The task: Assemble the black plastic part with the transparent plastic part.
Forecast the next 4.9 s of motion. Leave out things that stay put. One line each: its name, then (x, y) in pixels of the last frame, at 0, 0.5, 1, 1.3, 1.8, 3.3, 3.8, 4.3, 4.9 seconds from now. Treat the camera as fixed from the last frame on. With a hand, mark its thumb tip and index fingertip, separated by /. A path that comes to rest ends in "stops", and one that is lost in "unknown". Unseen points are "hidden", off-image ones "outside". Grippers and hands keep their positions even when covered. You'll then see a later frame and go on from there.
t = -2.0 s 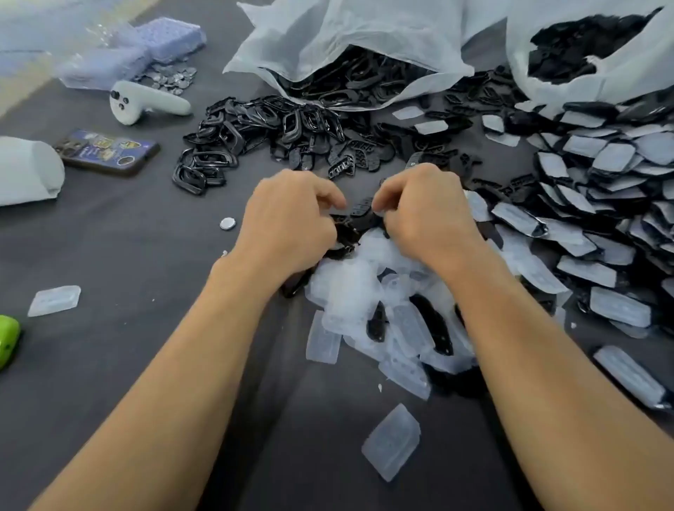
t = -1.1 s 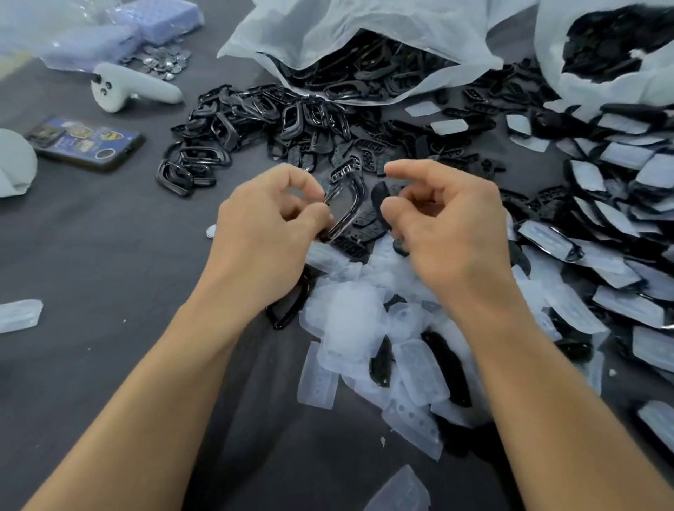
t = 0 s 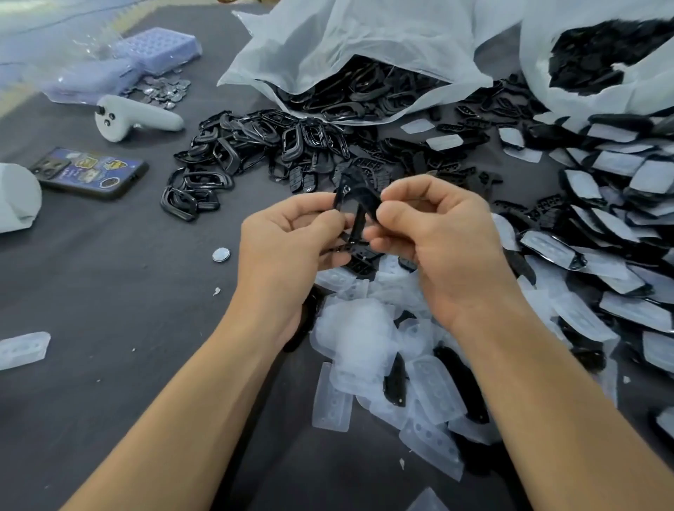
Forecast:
black plastic frame: (351, 211) (345, 210) (357, 208) (354, 213) (352, 215) (372, 243) (373, 264) (348, 234) (332, 238)
black plastic button insert: (365, 200) (356, 208) (363, 206) (357, 213) (355, 215) (376, 235) (375, 266) (350, 234) (333, 236)
left hand: (339, 217)/(337, 204) (355, 239)/(354, 207) (365, 235)/(374, 211) (356, 234)/(363, 226) (348, 229)/(360, 217) (382, 243)/(380, 230) (374, 252)/(386, 248) (348, 241)/(356, 221) (330, 240)/(342, 214)
right hand: (378, 211)/(382, 200) (366, 211)/(373, 217) (367, 208)/(382, 211) (359, 225)/(375, 219) (363, 216)/(372, 221) (379, 239)/(382, 242) (378, 253)/(381, 248) (400, 225)/(392, 223) (374, 246)/(390, 247)

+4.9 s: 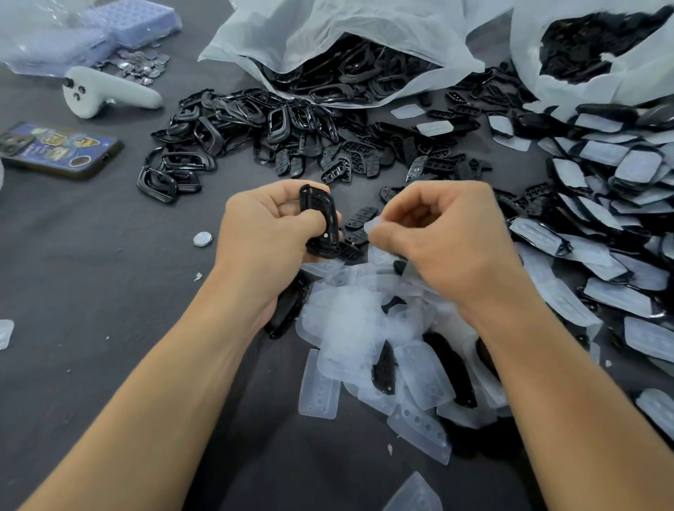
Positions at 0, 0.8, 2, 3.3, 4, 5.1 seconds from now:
black plastic frame: (320, 221) (346, 248) (365, 234) (351, 228) (352, 231) (366, 221)
black plastic button insert: (321, 219) (348, 245) hidden hidden hidden hidden
translucent plastic cover: (375, 227) (364, 223) (361, 223) (350, 226) (352, 230) (363, 222)
left hand: (318, 224)/(331, 197) (347, 255)/(373, 236) (362, 241)/(375, 202) (338, 216)/(358, 214) (326, 236)/(354, 220) (350, 220)/(361, 216)
right hand: (363, 230)/(379, 231) (374, 197)/(368, 220) (359, 209)/(368, 220) (357, 221)/(364, 227) (357, 227)/(351, 215) (368, 213)/(358, 211)

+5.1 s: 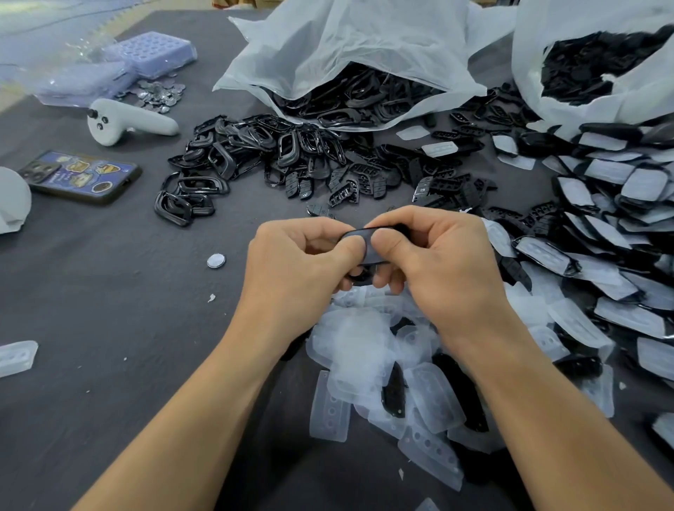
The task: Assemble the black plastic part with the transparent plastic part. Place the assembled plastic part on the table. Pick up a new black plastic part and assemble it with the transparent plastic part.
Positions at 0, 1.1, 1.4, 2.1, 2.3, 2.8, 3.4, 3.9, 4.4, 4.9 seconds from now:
black plastic frame: (374, 244) (395, 236) (541, 143) hidden hidden hidden hidden hidden hidden hidden
translucent plastic cover: (371, 245) (393, 236) hidden hidden hidden hidden hidden hidden hidden hidden
black plastic frame: hidden hidden hidden (301, 171) (297, 168) (352, 225) (355, 207) (354, 204) (367, 217) (372, 242)
black plastic button insert: hidden hidden hidden (389, 248) (399, 239) (390, 236) (406, 217) (409, 211) (391, 227) (375, 243)
left hand: (358, 243)/(369, 240) (344, 228)/(351, 216) (327, 226)/(324, 191) (302, 178)/(307, 150) (294, 181)/(299, 152) (323, 221)/(330, 211) (333, 230)/(337, 199) (331, 229)/(324, 196) (336, 235)/(340, 205) (361, 255)/(380, 221)
right hand: (376, 236)/(366, 235) (390, 255)/(388, 218) (512, 203)/(565, 148) (406, 262)/(372, 239) (401, 245)/(373, 221) (395, 215)/(391, 210) (406, 249)/(390, 197) (401, 236)/(410, 216) (396, 233)/(390, 219) (390, 236)/(383, 238)

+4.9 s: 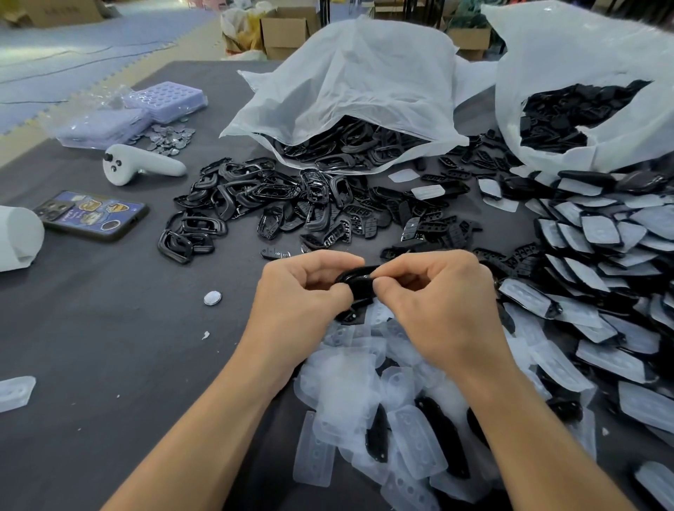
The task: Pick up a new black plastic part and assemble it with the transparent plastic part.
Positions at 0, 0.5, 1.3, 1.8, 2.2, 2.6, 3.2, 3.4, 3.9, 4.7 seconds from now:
black plastic frame: (359, 283) (355, 264) (277, 264) (289, 270) (287, 268) (312, 279) (320, 282) (339, 287) (341, 274) (369, 287)
black plastic button insert: (362, 284) (358, 264) (280, 265) (291, 271) (289, 270) (313, 279) (321, 280) (340, 284) (342, 269) hidden
translucent plastic cover: hidden hidden (317, 321) (317, 321) (315, 318) (357, 274) (353, 268) (367, 282) (358, 301) (371, 286)
left hand: (349, 296)/(367, 263) (348, 276)/(346, 257) (279, 262)/(283, 241) (292, 267)/(295, 247) (292, 266)/(295, 245) (317, 284)/(335, 252) (324, 284)/(351, 267) (337, 293)/(369, 278) (341, 272)/(341, 270) (366, 289)/(389, 279)
right hand: (377, 277)/(369, 281) (367, 271)/(366, 272) (386, 287)/(371, 291) (309, 335)/(314, 314) (313, 315)/(318, 314) (363, 271)/(357, 286) (384, 246)/(378, 278) (368, 267)/(366, 277) (361, 282)/(363, 277) (367, 261)/(382, 250)

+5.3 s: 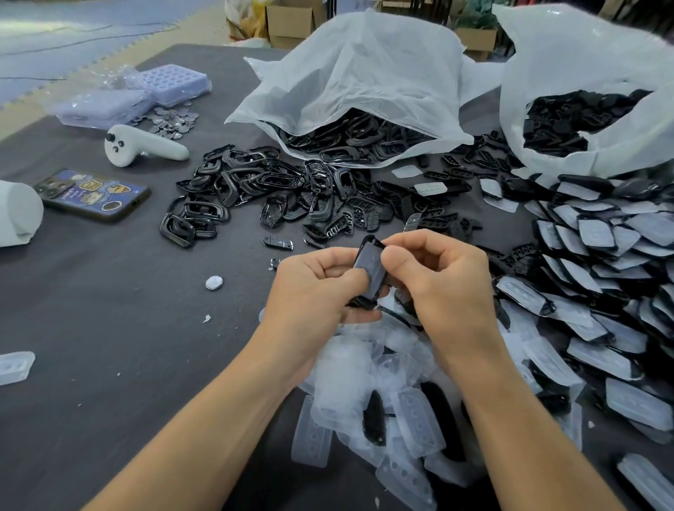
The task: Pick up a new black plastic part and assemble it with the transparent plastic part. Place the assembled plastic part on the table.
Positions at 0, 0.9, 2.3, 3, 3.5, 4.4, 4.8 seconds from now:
black plastic frame: (368, 273) (374, 281) (361, 276) (367, 277) (366, 281) (475, 236) hidden
translucent plastic cover: (368, 271) (376, 280) (361, 276) (366, 277) (366, 282) (471, 234) hidden
left hand: (368, 278)/(381, 265) (370, 278)/(385, 274) (354, 268)/(361, 266) (341, 274)/(352, 273) (357, 267)/(371, 271) (312, 232)/(322, 238) (313, 229)/(327, 194)
right hand: (382, 252)/(380, 249) (380, 257)/(381, 261) (366, 275)/(361, 262) (368, 283)/(355, 262) (370, 267)/(368, 266) (464, 247)/(482, 216) (397, 278)/(386, 253)

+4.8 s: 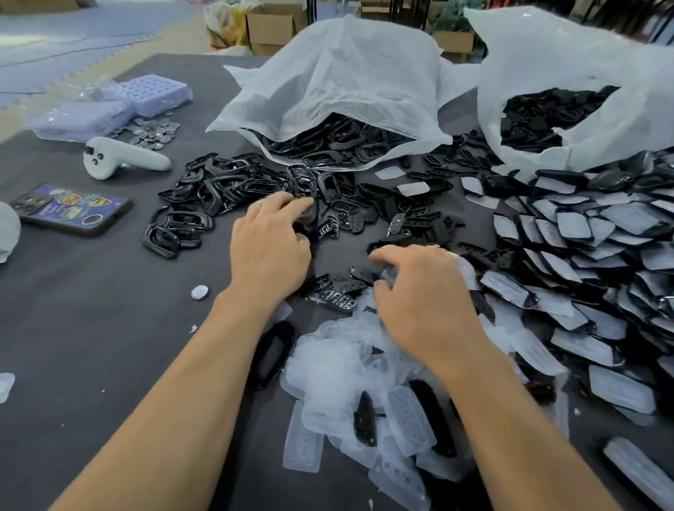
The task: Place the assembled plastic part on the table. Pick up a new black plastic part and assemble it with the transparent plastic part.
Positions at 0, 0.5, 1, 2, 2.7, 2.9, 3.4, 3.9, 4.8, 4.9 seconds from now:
black plastic frame: (306, 214) (311, 219) (305, 199) (355, 251) (350, 243) (350, 248) (352, 252) (343, 253) (337, 257) (342, 258)
black plastic button insert: (363, 276) (352, 281) (348, 264) (374, 254) (373, 252) (372, 259) (357, 242) (346, 248) (340, 249) (345, 250)
left hand: (299, 233)/(310, 198) (309, 234)/(301, 230) (304, 223)/(301, 221) (359, 279)/(356, 233) (350, 265)/(352, 253) (350, 264)/(355, 249) (363, 257)/(367, 250) (351, 265)/(352, 263) (344, 267)/(338, 270) (343, 260)/(351, 264)
right hand: (383, 277)/(371, 253) (363, 272)/(363, 276) (358, 261)/(351, 260) (385, 253)/(376, 247) (372, 253)/(373, 254) (371, 265)/(371, 260) (355, 261)/(358, 266) (354, 253)/(356, 260) (348, 256)/(345, 268) (353, 257)/(351, 268)

